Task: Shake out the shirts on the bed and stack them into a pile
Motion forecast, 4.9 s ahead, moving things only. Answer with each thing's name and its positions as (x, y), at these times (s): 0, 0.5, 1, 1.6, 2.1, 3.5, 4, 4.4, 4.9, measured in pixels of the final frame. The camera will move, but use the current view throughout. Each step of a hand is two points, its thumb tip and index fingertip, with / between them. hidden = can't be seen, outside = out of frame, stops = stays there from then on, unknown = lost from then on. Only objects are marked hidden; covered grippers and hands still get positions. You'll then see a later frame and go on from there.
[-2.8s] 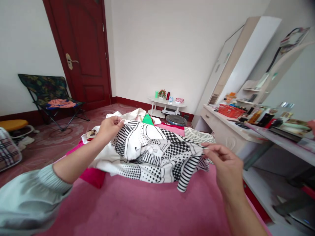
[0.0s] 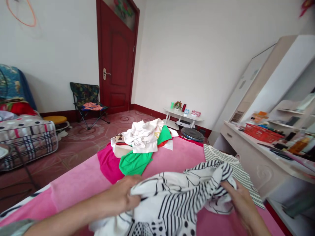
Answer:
black and white patterned shirt: (175, 200) (145, 120) (107, 155) stops
green-striped white shirt: (236, 169) (236, 169) (218, 190) (199, 213) (207, 206) (178, 176) (170, 193) (174, 208) (183, 185)
right hand: (217, 178)/(216, 174) (176, 121)/(184, 115) unknown

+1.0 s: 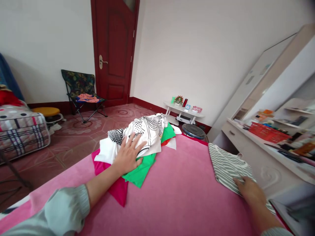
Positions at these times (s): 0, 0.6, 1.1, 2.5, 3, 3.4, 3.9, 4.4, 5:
green-striped white shirt: (249, 215) (217, 235) (222, 223) (195, 193) (181, 210) outside (205, 210) (188, 209) (149, 196)
left hand: (142, 158)/(147, 142) (161, 177)/(163, 170) outside/(218, 220) (116, 139)/(114, 140) outside/(155, 220) outside (166, 185)/(170, 180) (141, 235)/(150, 206) (126, 179)/(129, 171)

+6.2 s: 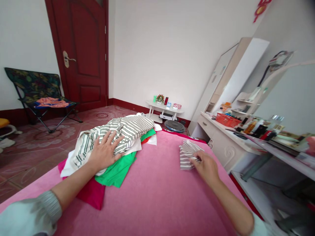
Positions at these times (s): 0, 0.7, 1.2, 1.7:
brown-striped white shirt: (190, 154) (183, 204) (179, 212) (181, 228)
left hand: (123, 152)/(124, 137) (159, 187)/(163, 172) (156, 209)/(161, 195) (134, 176)/(127, 177)
right hand: (191, 162)/(193, 162) (185, 181)/(185, 181) (184, 187)/(178, 179) (202, 172)/(202, 175)

